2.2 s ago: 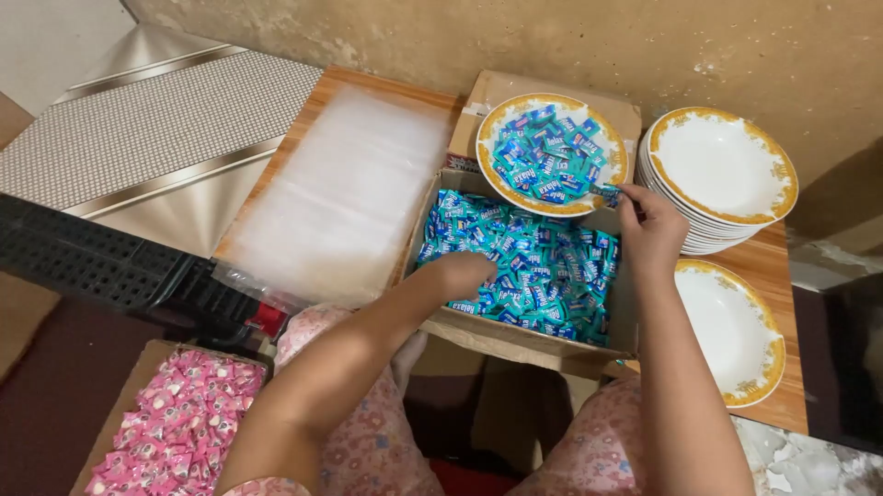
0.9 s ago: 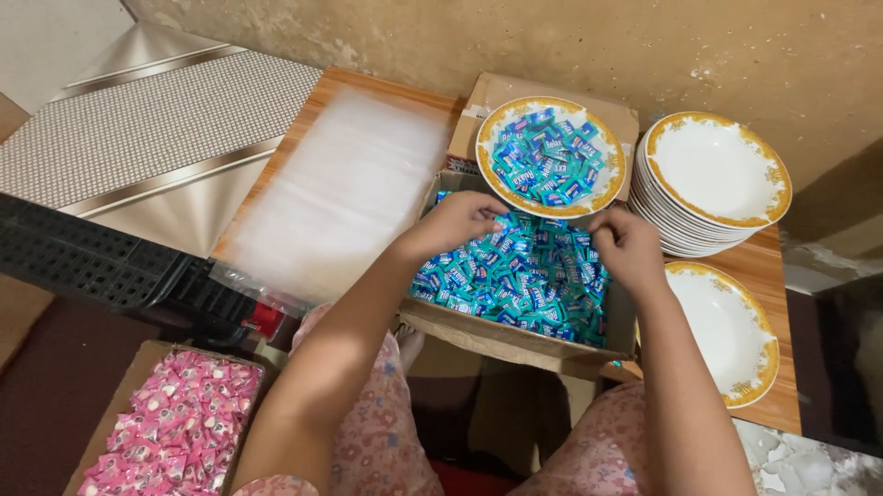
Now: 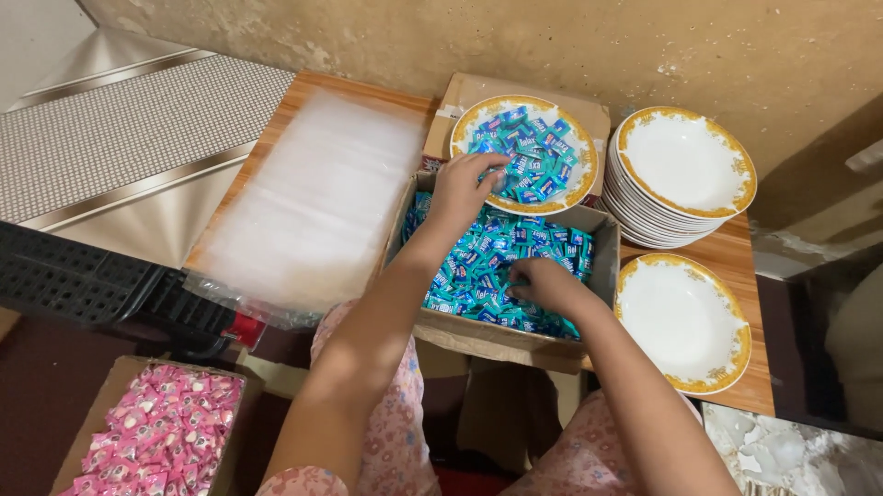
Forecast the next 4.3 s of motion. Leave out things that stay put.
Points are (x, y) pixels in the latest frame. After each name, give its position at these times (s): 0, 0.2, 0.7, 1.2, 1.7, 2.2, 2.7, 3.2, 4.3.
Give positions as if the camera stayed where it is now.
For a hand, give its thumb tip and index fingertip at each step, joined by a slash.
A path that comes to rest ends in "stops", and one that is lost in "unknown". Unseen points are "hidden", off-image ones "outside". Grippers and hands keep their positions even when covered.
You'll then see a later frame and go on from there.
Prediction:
blue-green wrapped candy: hidden (514, 286) (533, 267) (553, 205) (533, 197) hidden hidden hidden hidden
blue-green wrapped candy: hidden hidden hidden hidden hidden hidden (478, 272) (489, 237) (526, 199)
blue-green wrapped candy: hidden hidden hidden hidden hidden hidden (497, 297) (510, 281) (571, 189)
left hand: (500, 172)/(509, 160) (498, 178)/(510, 165) (518, 205)/(517, 188) (477, 260)/(479, 255) (458, 283)/(461, 270) (448, 298)/(464, 275) (474, 280)/(481, 277) (482, 236)/(494, 226) (522, 207)/(525, 193)
right hand: (515, 294)/(512, 285) (515, 289)/(514, 283) (527, 263)/(533, 253) (563, 202)/(570, 197) (526, 208)/(532, 202) (493, 299)/(491, 277) (502, 319)/(497, 303) (516, 288)/(510, 283) (585, 196)/(586, 191)

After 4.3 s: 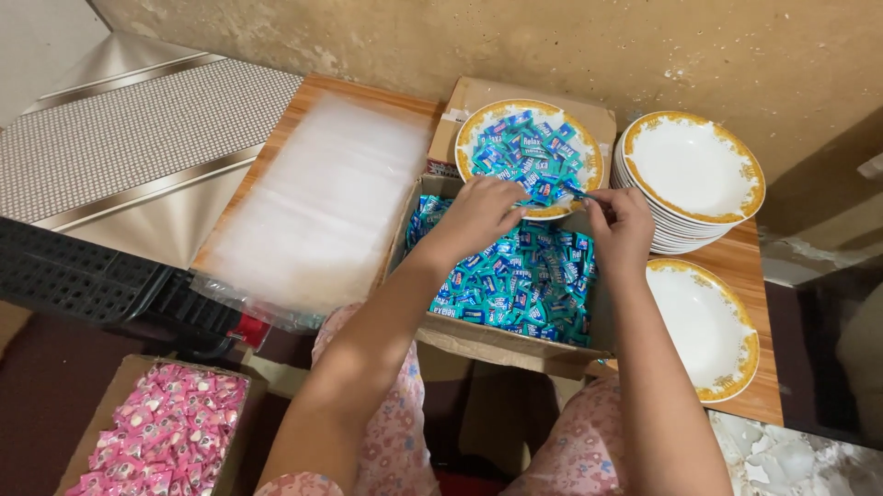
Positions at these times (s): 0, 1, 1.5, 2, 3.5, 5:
left hand: (526, 210)/(529, 197) (537, 227)/(528, 199) (536, 208)/(523, 186) (537, 206)/(519, 181) (546, 203)/(518, 171) (465, 282)/(477, 280)
right hand: (589, 199)/(590, 195) (535, 218)/(533, 204) (532, 207)/(539, 188) (530, 208)/(529, 198) (516, 220)/(521, 178) (524, 308)/(512, 292)

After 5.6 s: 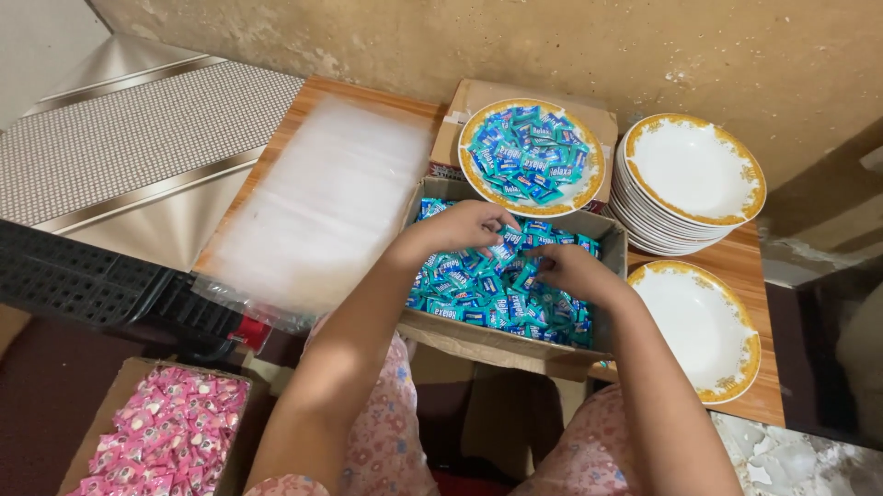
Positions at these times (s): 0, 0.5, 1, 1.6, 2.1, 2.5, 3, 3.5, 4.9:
blue-green wrapped candy: (506, 240) (490, 167) (498, 165) (493, 169) hidden hidden hidden hidden hidden
blue-green wrapped candy: (528, 273) (537, 273) (531, 275) (543, 256) (577, 204) (574, 194) hidden hidden hidden
left hand: (503, 240)/(518, 223) (487, 178)/(498, 157) (490, 170)/(506, 156) (520, 210)/(518, 219) (461, 295)/(477, 266) (450, 283)/(462, 282) (453, 281)/(469, 280) (455, 282)/(458, 281) (495, 169)/(502, 149)
right hand: (541, 275)/(529, 256) (544, 273)/(534, 267) (546, 268)/(537, 262) (560, 257)/(550, 247) (586, 207)/(587, 198) (584, 202)/(585, 192) (590, 209)/(586, 186) (538, 224)/(546, 203) (524, 308)/(519, 302)

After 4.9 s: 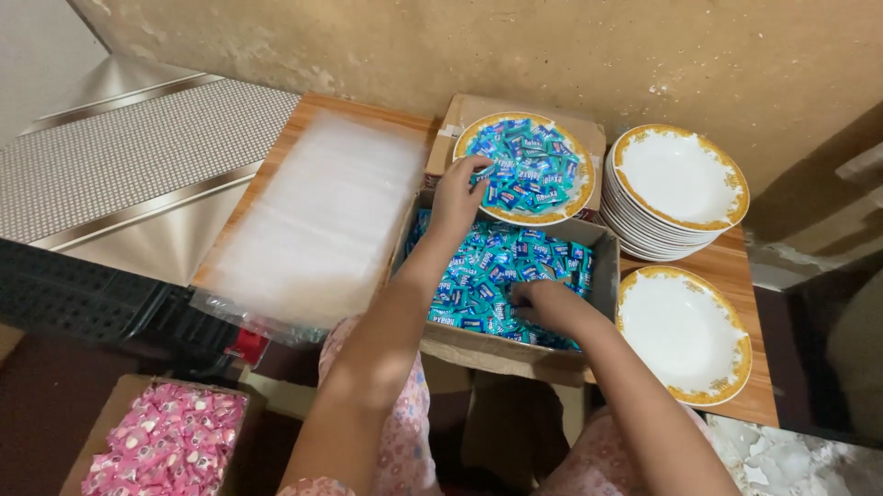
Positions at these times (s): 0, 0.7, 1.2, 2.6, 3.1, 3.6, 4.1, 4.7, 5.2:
blue-green wrapped candy: (483, 172) (499, 181) hidden hidden hidden hidden hidden hidden hidden
blue-green wrapped candy: hidden (525, 313) (523, 295) (543, 200) hidden hidden hidden hidden hidden
blue-green wrapped candy: hidden hidden hidden hidden hidden (484, 247) (495, 202) (511, 190) hidden
left hand: (486, 179)/(492, 160) (523, 219)/(514, 204) (496, 277)/(499, 271) (445, 291)/(448, 291) (444, 286)/(453, 288) (482, 255)/(494, 239) (492, 208)/(505, 195) (505, 192)/(517, 181) (531, 230)/(527, 212)
right hand: (518, 314)/(513, 308) (529, 327)/(519, 315) (532, 299)/(526, 294) (546, 203)/(538, 197) (535, 204)/(542, 188) (580, 221)/(583, 225) (522, 331)/(515, 317) (539, 324)/(528, 317) (541, 304)/(525, 299)

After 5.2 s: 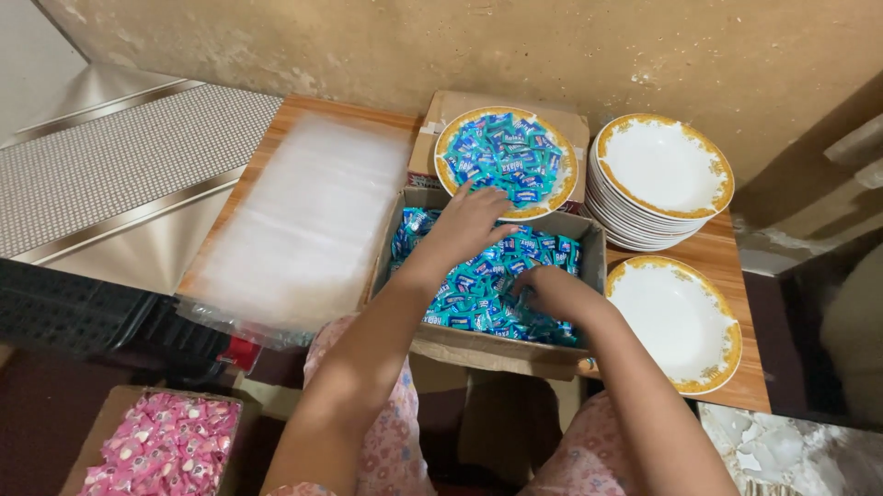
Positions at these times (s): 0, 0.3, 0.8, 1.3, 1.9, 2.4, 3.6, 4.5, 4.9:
blue-green wrapped candy: (521, 295) (532, 251) (544, 199) hidden hidden hidden hidden hidden hidden
blue-green wrapped candy: hidden hidden hidden hidden hidden hidden hidden (528, 224) (567, 195)
left hand: (518, 225)/(513, 207) (503, 214)/(498, 193) (482, 267)/(483, 263) (456, 308)/(469, 283) (464, 302)/(470, 284) (470, 309)/(476, 293) (473, 179)/(478, 166) (494, 216)/(490, 200) (492, 226)/(493, 211)
right hand: (530, 299)/(514, 295) (537, 256)/(529, 242) (555, 203)/(553, 189) (505, 211)/(504, 208) (485, 263)/(484, 265) (509, 313)/(502, 303) (518, 325)/(512, 314) (529, 228)/(534, 199) (563, 201)/(565, 175)

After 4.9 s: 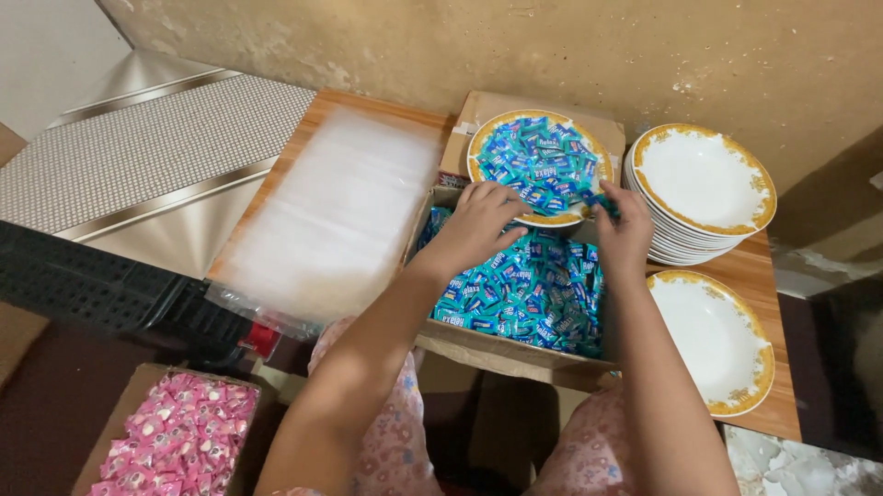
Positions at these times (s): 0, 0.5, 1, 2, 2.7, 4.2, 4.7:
blue-green wrapped candy: (602, 201) (556, 203) hidden hidden hidden hidden hidden
blue-green wrapped candy: hidden hidden hidden (539, 270) (583, 201) hidden hidden
left hand: (525, 229)/(526, 213) (510, 235)/(515, 223) (503, 276)/(502, 261) (494, 265)/(504, 255) (473, 297)/(482, 285) (538, 206)/(553, 186) (539, 230)/(532, 201)
right hand: (596, 207)/(601, 181) (568, 209)/(554, 199) (535, 243)/(539, 241) (539, 279)/(532, 269) (594, 204)/(588, 191) (547, 228)/(555, 200) (533, 241)/(538, 210)

